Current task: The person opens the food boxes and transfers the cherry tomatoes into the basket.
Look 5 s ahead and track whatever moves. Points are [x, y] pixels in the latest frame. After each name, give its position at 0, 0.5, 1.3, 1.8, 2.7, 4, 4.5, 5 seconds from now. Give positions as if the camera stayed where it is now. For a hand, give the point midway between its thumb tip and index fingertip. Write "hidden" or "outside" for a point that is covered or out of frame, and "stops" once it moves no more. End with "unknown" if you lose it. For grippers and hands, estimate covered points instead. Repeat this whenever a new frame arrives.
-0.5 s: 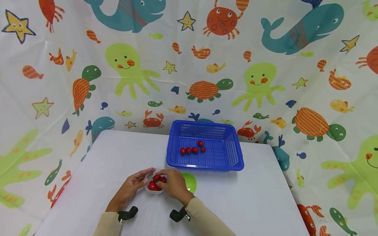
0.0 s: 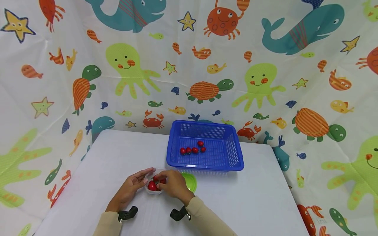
red cherry tomato: [152, 186] [152, 185] [152, 185] [152, 186] [155, 180] [182, 152] [194, 146] [203, 144]
right hand: [152, 184] [151, 186] [149, 187] [147, 188] [151, 183] [178, 153] [192, 147] [201, 145]

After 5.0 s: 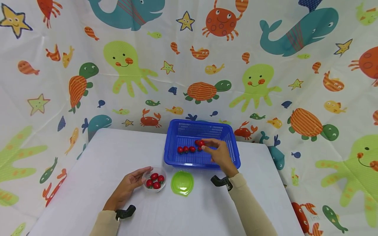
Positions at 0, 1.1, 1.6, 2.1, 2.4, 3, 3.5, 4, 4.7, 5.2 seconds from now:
right hand: [199, 144] [203, 143] [203, 142] [202, 144] [202, 145] [204, 142] [194, 139] [179, 150] [162, 169] [155, 174]

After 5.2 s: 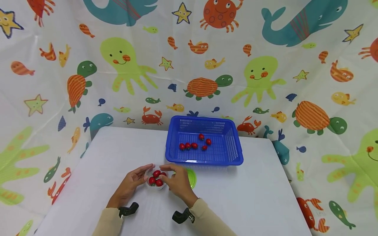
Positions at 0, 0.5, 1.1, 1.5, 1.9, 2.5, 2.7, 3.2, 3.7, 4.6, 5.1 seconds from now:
red cherry tomato: [157, 173] [157, 173] [157, 173] [157, 173] [155, 175] [155, 175] [154, 175] [154, 173] [160, 163] [182, 146] [193, 141]
right hand: [156, 173] [153, 173] [149, 177] [148, 178] [145, 180] [144, 182] [145, 180] [150, 175] [157, 165] [180, 147] [191, 142]

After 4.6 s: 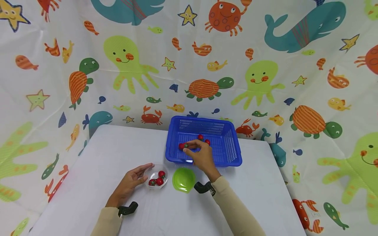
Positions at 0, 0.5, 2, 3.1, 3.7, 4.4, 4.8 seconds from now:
red cherry tomato: [183, 146] [194, 141] [203, 139] [203, 147] stops
left hand: [146, 172] [146, 172] [145, 172] [146, 174] [149, 177] stops
right hand: [181, 147] [192, 142] [199, 141] [197, 137] [183, 147] [167, 162] [161, 170]

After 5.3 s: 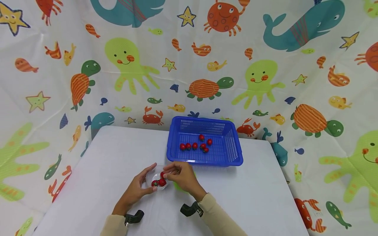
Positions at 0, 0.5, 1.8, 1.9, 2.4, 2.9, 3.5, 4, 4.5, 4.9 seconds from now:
red cherry tomato: [155, 184] [155, 184] [154, 181] [154, 181] [154, 179] [153, 178] [156, 175] [161, 165] [171, 151] [179, 143]
right hand: [160, 174] [160, 174] [151, 178] [151, 178] [149, 181] [147, 182] [151, 177] [157, 166] [168, 151] [176, 144]

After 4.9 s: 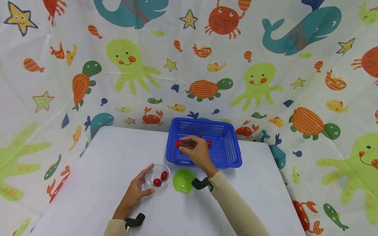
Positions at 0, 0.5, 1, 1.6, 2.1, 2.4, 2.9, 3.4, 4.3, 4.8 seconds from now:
red cherry tomato: [179, 144] [185, 140] [188, 137] [191, 138] [195, 141] [196, 142] stops
right hand: [176, 145] [182, 140] [184, 138] [189, 139] [193, 143] [195, 144] [195, 145] [194, 141] [165, 167] [158, 175]

